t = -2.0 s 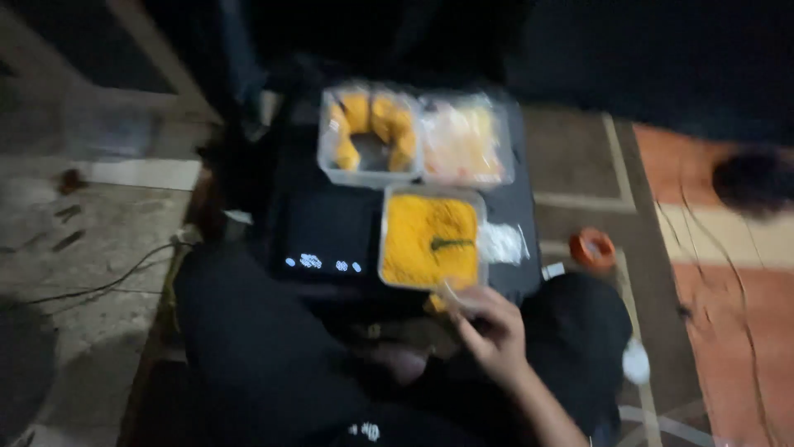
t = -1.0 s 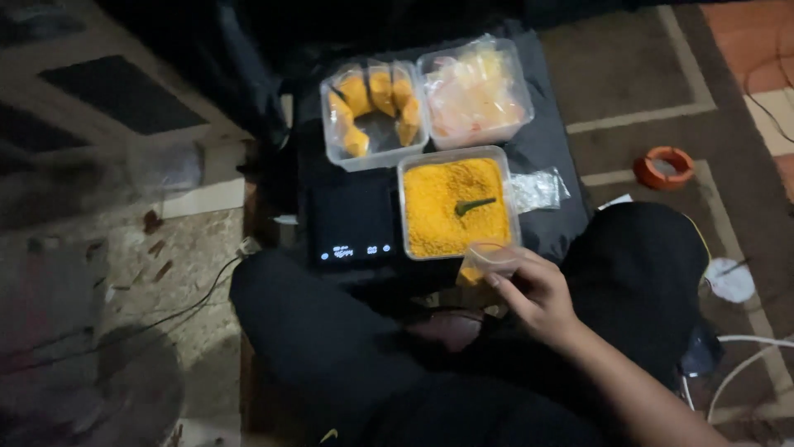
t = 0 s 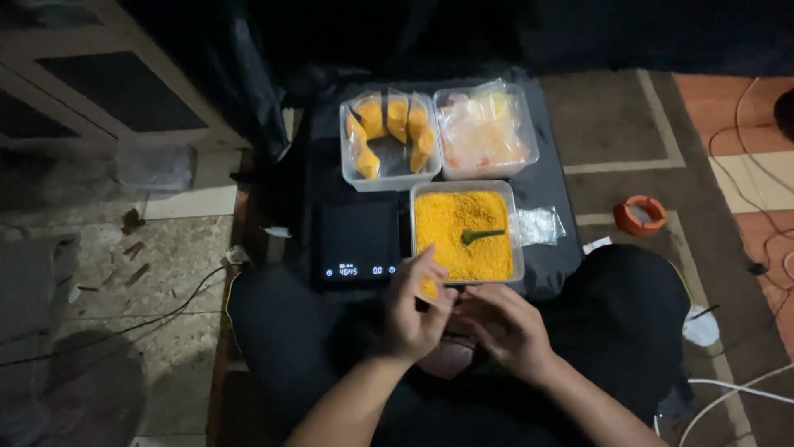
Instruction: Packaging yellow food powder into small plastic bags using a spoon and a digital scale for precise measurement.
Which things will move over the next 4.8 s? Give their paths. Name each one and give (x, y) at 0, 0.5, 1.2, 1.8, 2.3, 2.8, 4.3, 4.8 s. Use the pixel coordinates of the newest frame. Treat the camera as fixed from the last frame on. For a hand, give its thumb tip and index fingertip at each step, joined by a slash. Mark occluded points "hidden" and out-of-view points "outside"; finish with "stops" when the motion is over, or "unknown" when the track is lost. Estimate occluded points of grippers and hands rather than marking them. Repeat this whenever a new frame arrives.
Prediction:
small clear zip bag with yellow powder: (433, 287) (442, 296) (371, 257) (336, 207) (349, 203) (332, 205) (395, 246) (403, 245)
small dark green spoon: (481, 235) (481, 235) (481, 235) (468, 222) (455, 203) (476, 208) (448, 226) (451, 227)
left hand: (450, 291)/(431, 248) (456, 300)/(451, 258) (395, 253)/(386, 224) (354, 207)/(349, 183) (367, 203)/(366, 195) (350, 203)/(348, 184) (396, 243)/(414, 247) (406, 239)/(418, 248)
right hand: (467, 321)/(469, 292) (462, 318)/(465, 307) (533, 201)/(523, 157) (486, 258)/(471, 229) (474, 242)/(465, 223) (486, 215)/(485, 211) (460, 230)/(454, 225) (468, 234)/(448, 226)

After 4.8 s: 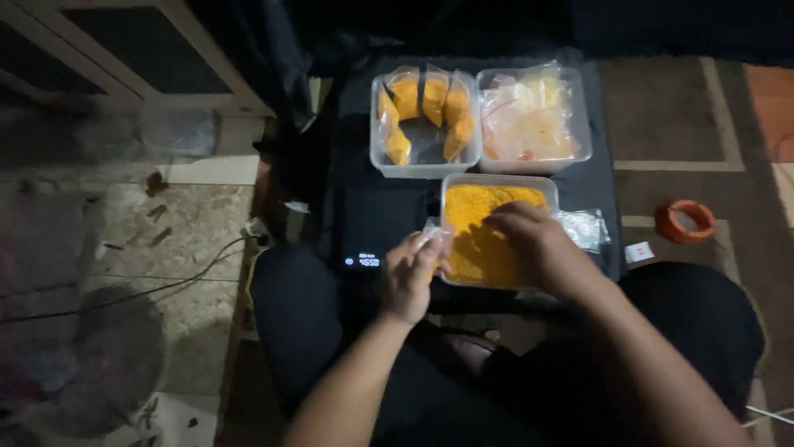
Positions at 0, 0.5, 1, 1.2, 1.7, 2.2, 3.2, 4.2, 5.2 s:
small dark green spoon: (488, 228) (492, 228) (495, 229) (509, 219) (508, 216) (493, 223) (506, 233) (505, 231) (505, 227)
left hand: (439, 237)/(450, 246) (435, 245)/(447, 239) (440, 262)/(452, 237) stops
right hand: (506, 236)/(484, 224) (499, 229)/(478, 218) (483, 218)/(477, 217) (505, 204)/(500, 196) (501, 212)/(499, 206) (487, 220)/(482, 210) (509, 238)/(507, 210) (504, 236)/(502, 210) (512, 222)/(509, 213)

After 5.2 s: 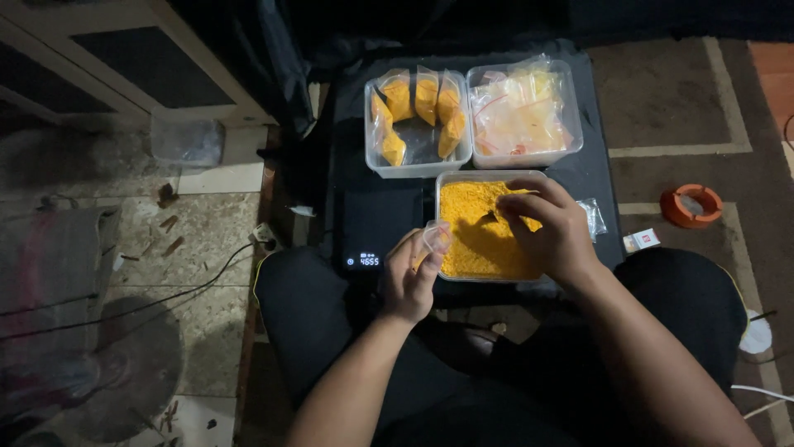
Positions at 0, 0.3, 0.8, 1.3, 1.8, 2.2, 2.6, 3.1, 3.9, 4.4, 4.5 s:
small clear zip bag with yellow powder: (432, 242) (428, 239) (405, 233) (419, 221) (427, 225) (434, 235) (424, 226) (423, 222) (448, 232) stops
small dark green spoon: (494, 216) (492, 220) (493, 220) (491, 219) (494, 217) (489, 217) (484, 217) (514, 205) (513, 212) (481, 225) (484, 218)
left hand: (435, 253)/(447, 228) (433, 252)/(439, 224) (405, 229)/(411, 211) (419, 223)/(412, 195) (438, 237)/(424, 199) (460, 254)/(434, 199) (437, 234)/(425, 197) (447, 231)/(426, 193) (468, 243)/(448, 206) stops
right hand: (504, 212)/(500, 203) (496, 221)/(502, 204) (506, 229)/(504, 213) (494, 234)/(492, 222) (501, 225)/(500, 204) (451, 254)/(460, 233) (489, 232)/(487, 214) (528, 199)/(522, 191) (534, 196)/(532, 188) (496, 224)/(494, 214) (510, 215)/(506, 212)

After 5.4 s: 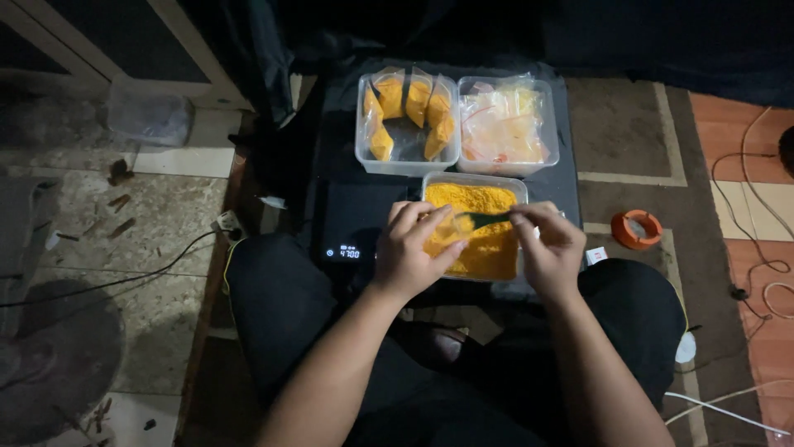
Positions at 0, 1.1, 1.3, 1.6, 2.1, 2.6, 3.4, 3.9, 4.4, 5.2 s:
small clear zip bag with yellow powder: (443, 231) (444, 226) (438, 235) (427, 224) (430, 223) (435, 225) (438, 225) (441, 226) stops
small dark green spoon: (485, 219) (501, 213) (470, 222) (493, 211) (481, 227) (480, 232) (497, 214) (502, 219) (503, 207) (509, 217)
left hand: (461, 242)/(450, 208) (464, 238)/(447, 203) (458, 242)/(446, 204) (450, 232)/(432, 202) (450, 234)/(431, 201) (455, 238)/(436, 204) (451, 240)/(437, 207) (454, 243)/(442, 210) stops
right hand: (510, 214)/(509, 207) (533, 206)/(537, 198) (490, 229)/(487, 220) (504, 219)/(501, 214) (503, 223)/(496, 218) (497, 228)/(493, 220) (522, 214)/(517, 211) (530, 208)/(527, 202) (537, 210)/(534, 202) (540, 211)/(540, 201)

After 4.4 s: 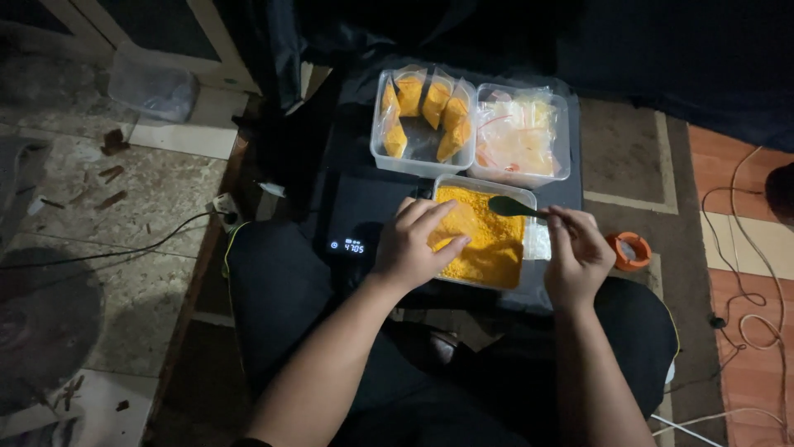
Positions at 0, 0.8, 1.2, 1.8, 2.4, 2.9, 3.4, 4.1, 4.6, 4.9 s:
small dark green spoon: (517, 209) (521, 220) (507, 218) (497, 234) (491, 226) (489, 233) (516, 223) (486, 236) (513, 222) (507, 213)
right hand: (551, 215)/(550, 207) (553, 216)/(554, 206) (543, 221)/(538, 212) (511, 227)/(511, 221) (516, 229)/(517, 224) (500, 235)/(495, 228) (546, 220)/(547, 209) (503, 235)/(496, 224) (545, 219)/(544, 209) (545, 217)/(542, 211)

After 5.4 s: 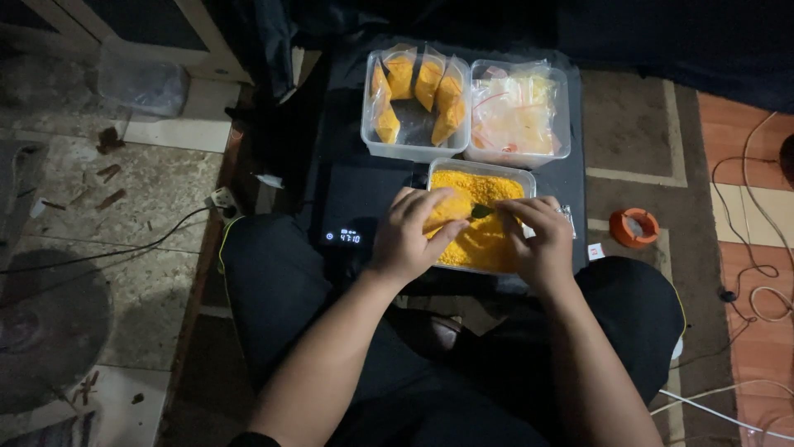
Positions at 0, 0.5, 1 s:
left hand: (463, 225)/(452, 190) (460, 225)/(458, 201) (464, 228)/(466, 206)
right hand: (502, 210)/(496, 204) (518, 202)/(515, 198) (512, 204)/(512, 199)

